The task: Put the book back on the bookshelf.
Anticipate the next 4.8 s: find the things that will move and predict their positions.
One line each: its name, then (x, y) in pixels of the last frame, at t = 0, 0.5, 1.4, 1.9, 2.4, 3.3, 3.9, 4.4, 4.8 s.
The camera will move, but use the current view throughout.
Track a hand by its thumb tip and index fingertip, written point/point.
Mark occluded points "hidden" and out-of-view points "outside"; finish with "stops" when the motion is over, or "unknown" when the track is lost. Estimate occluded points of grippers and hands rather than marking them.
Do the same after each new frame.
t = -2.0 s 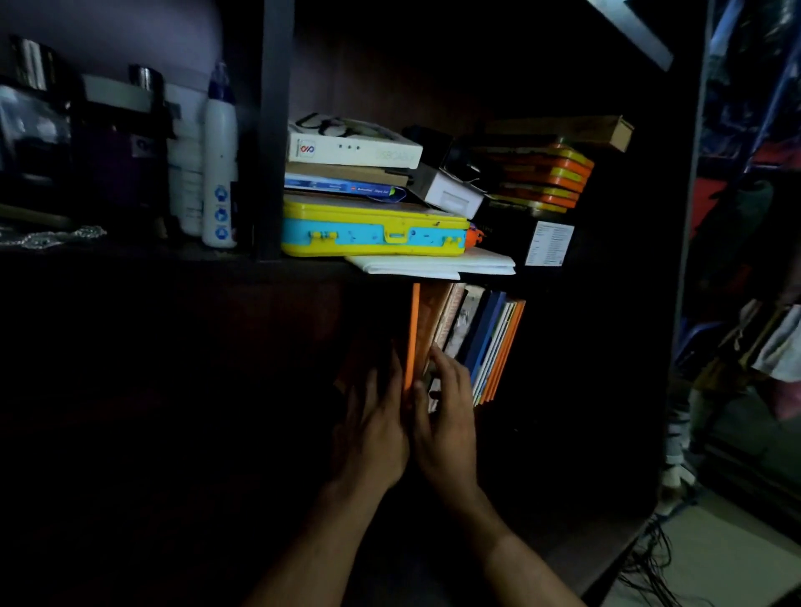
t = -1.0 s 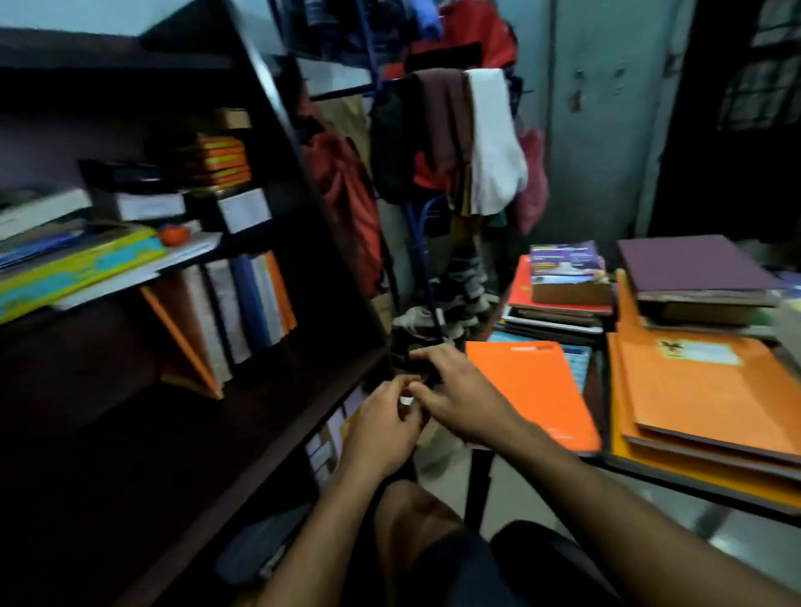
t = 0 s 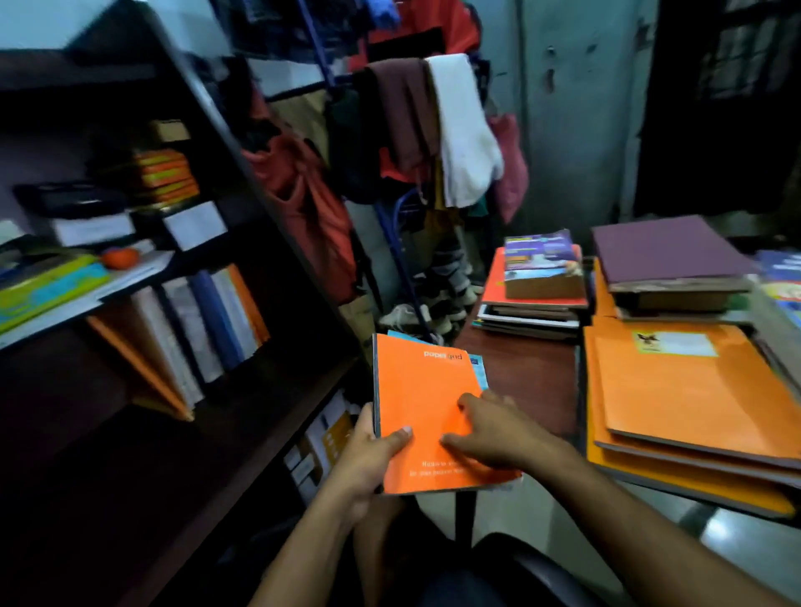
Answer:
orange Papergrid notebook: (432, 413) (293, 406) (262, 405) (232, 398) (236, 402) outside stops
teal checkered notebook: (476, 370) (288, 376) (211, 497) (159, 486) (162, 430) (174, 388) (144, 392) (117, 396) (123, 397)
plain orange notebook: (140, 369) (140, 369) (140, 369) (140, 369) (140, 369) (140, 369) (131, 368) (114, 372) (109, 373)
left hand: (409, 429)/(398, 405) (242, 429)/(221, 408) (187, 406)/(198, 394) (194, 417)/(179, 388) (182, 406)/(185, 390) (173, 412)/(180, 394) (175, 428)/(169, 387) (149, 423)/(151, 402) (151, 422)/(149, 407)
right hand: (442, 437)/(461, 409) (262, 458)/(287, 416) (237, 458)/(264, 421) (238, 450)/(255, 402) (257, 412)/(279, 378) (205, 395)/(183, 399) (178, 369)/(159, 364) (154, 377)/(145, 364) (154, 403)/(140, 384)

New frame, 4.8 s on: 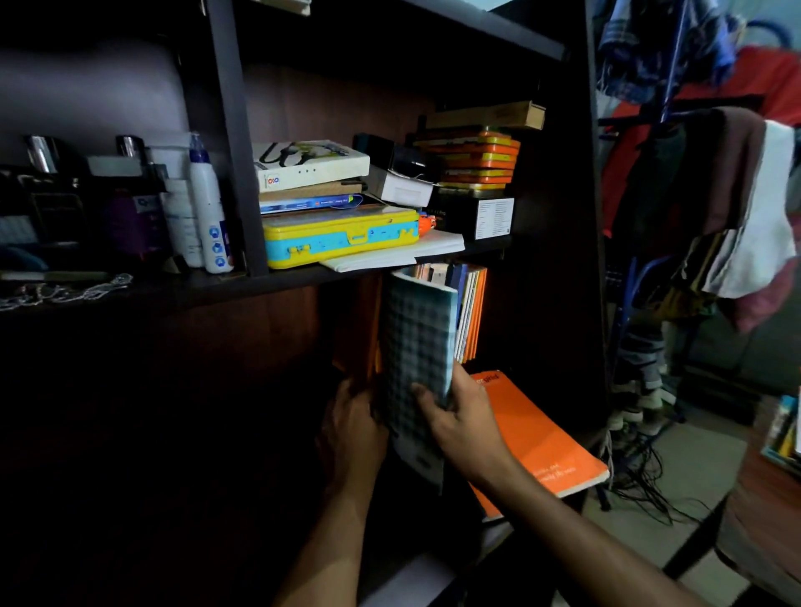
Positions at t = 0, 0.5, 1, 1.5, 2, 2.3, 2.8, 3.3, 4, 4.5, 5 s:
orange Papergrid notebook: (532, 441) (532, 441) (532, 441) (532, 441) (508, 426) (535, 435) (496, 385) (490, 397) (464, 376) (512, 378) (514, 391)
teal checkered notebook: (419, 369) (431, 364) (412, 352) (414, 322) stops
left hand: (383, 400)/(380, 383) (374, 417)/(377, 375) (370, 407)/(371, 382) (389, 419)/(391, 388) (412, 411)/(412, 408) (419, 433)/(425, 369) (475, 413)/(455, 379) (407, 408)/(354, 363) (333, 383)/(314, 367) (394, 402)/(388, 345) (365, 388)/(372, 353)
right hand: (422, 387)/(418, 360) (435, 394)/(424, 378) (423, 370)/(415, 351) (411, 372)/(423, 363) (434, 450)/(457, 413) (460, 427)/(454, 404) (513, 406)/(530, 360) (483, 407)/(494, 382) (463, 391)/(459, 340) (506, 375)/(495, 321) (495, 388)/(482, 338)

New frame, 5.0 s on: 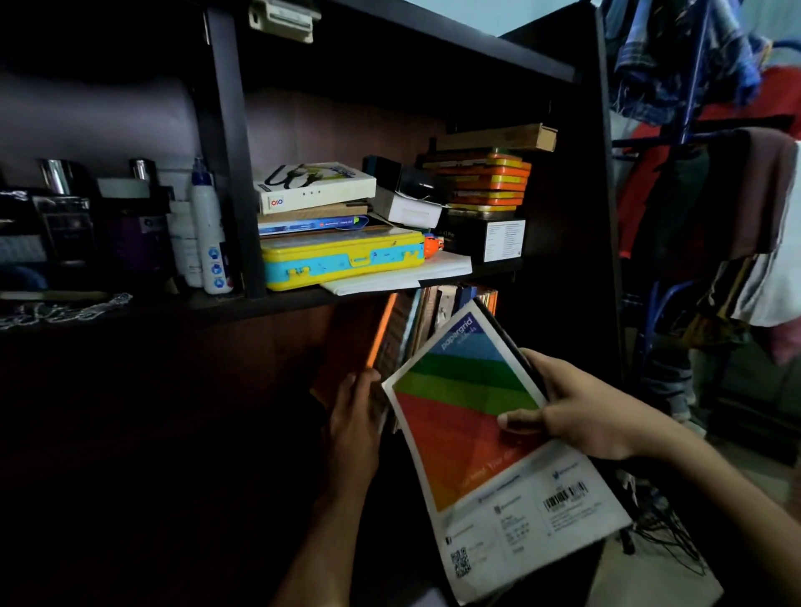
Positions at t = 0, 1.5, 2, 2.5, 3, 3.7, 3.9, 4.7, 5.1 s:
orange Papergrid notebook: (494, 451) (406, 339) (413, 335) (412, 338) hidden hidden hidden hidden hidden
plain orange notebook: (363, 344) (367, 348) (374, 349) (374, 347) (390, 352) stops
left hand: (365, 413)/(374, 377) (383, 397)/(371, 362) (399, 417)/(373, 373) (392, 436)/(377, 380) (466, 450)/(448, 395) outside outside outside outside
right hand: (499, 422)/(486, 367) (395, 360)/(415, 344) (391, 401)/(393, 383) (391, 401)/(401, 372) (502, 477)/(506, 448) outside outside outside outside

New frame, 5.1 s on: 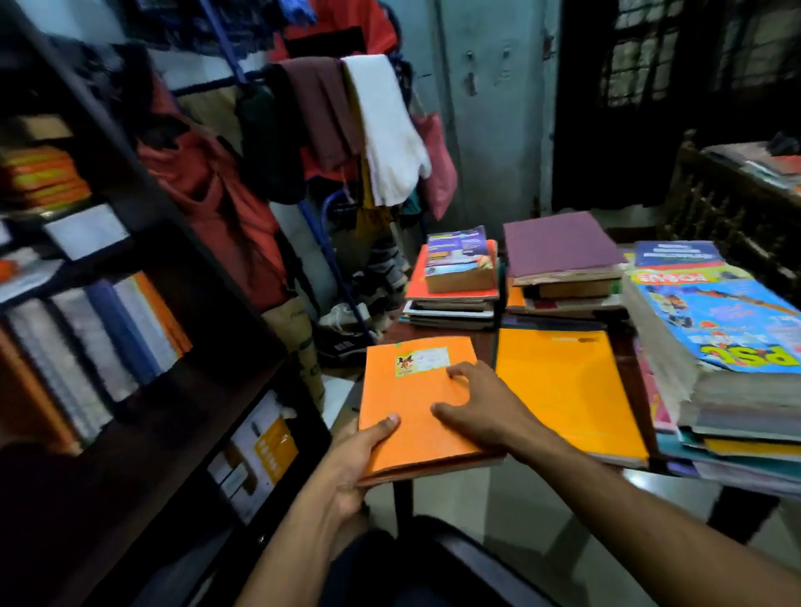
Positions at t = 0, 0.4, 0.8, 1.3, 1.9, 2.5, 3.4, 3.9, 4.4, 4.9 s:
orange notebook with butterfly label: (423, 403) outside outside outside outside outside outside outside outside hidden
orange notebook with cartoon label: (432, 469) (182, 501) (94, 595) (155, 555) (157, 530) (157, 530) (176, 511) (0, 531) outside outside
green and blue paperback: hidden hidden hidden outside outside outside (25, 496) (30, 459) stops
left hand: (403, 422)/(395, 416) (136, 456)/(123, 439) (32, 543)/(27, 530) outside outside (22, 399)/outside (76, 485)/(66, 466) outside outside (52, 494)/outside
right hand: (430, 406)/(448, 367) (192, 439)/(222, 380) (97, 528)/(139, 458) (89, 505)/(113, 457) (25, 550)/(41, 487) (57, 529)/(44, 485) (86, 500)/(95, 462) (57, 465)/(79, 435) outside (11, 435)/(2, 402)

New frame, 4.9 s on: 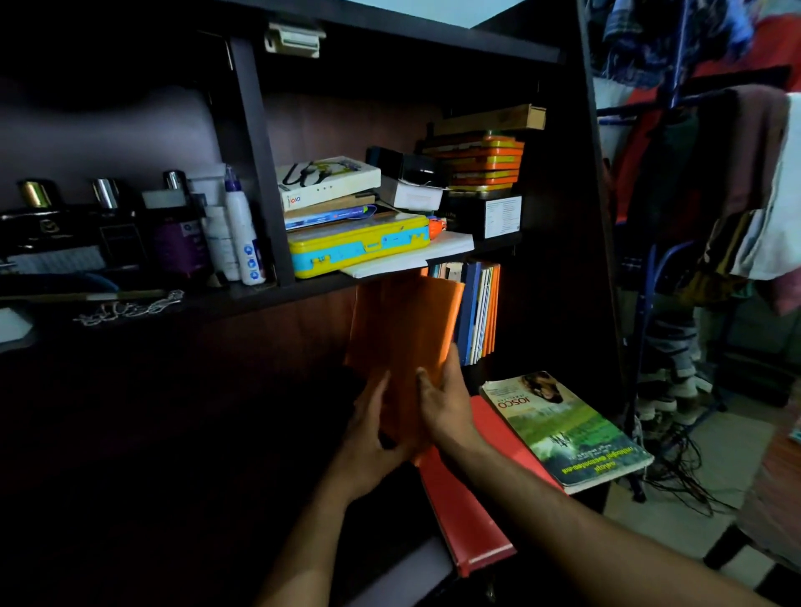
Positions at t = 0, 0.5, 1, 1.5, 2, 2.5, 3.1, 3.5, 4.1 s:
orange notebook with cartoon label: (403, 350) (382, 334) (384, 330) (384, 330) (384, 330) (384, 330) (371, 319) (375, 321) (365, 325)
red hardcover diary: (476, 488) (476, 488) (466, 483) (470, 481) (510, 372) (498, 357) (499, 344) (497, 343) (487, 335)
left hand: (423, 438)/(388, 373) (409, 385)/(381, 361) (414, 382)/(397, 405) (423, 400)/(423, 406) (390, 372)/(372, 348) (426, 374)/(412, 323) (415, 372)/(423, 336) (422, 375)/(433, 339) (428, 357)/(432, 329)
right hand: (418, 369)/(424, 338) (401, 374)/(410, 343) (399, 489)/(395, 418) (462, 463)/(486, 411) (505, 363)/(534, 355) (498, 377)/(525, 347) (490, 373)/(513, 335) (494, 371)/(514, 341) (481, 371)/(510, 323)

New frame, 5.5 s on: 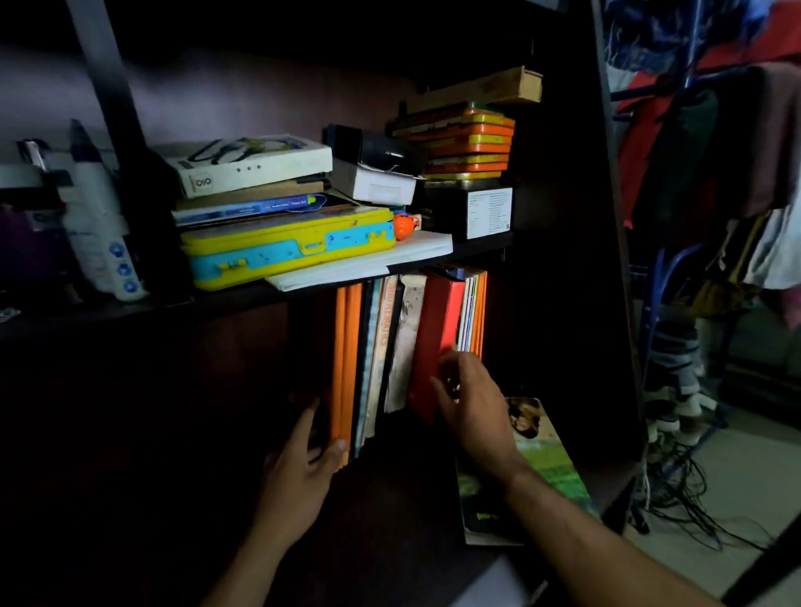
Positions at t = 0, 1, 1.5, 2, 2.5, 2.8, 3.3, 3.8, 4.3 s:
red hardcover diary: (437, 340) (452, 321) (452, 321) (452, 321) (452, 321) (452, 321) (452, 321) (452, 321) (443, 307)
green and blue paperback: (526, 473) (504, 473) (479, 470) (466, 402) (494, 382) (531, 359) (520, 358) (532, 360) (486, 356)
left hand: (346, 441)/(320, 391) (497, 586)/(502, 470) (434, 465)/(440, 465) (445, 497)/(427, 404) (359, 429)/(327, 377) (364, 435)/(329, 376) (448, 447)/(468, 395) (448, 394)/(452, 341) (443, 397)/(427, 343)
right hand: (431, 380)/(439, 362) (528, 484)/(522, 444) (511, 567)/(490, 466) (466, 465)/(477, 413) (493, 421)/(497, 401) (521, 410)/(538, 377) (516, 408)/(529, 381) (517, 407)/(532, 382) (491, 405)/(491, 379)

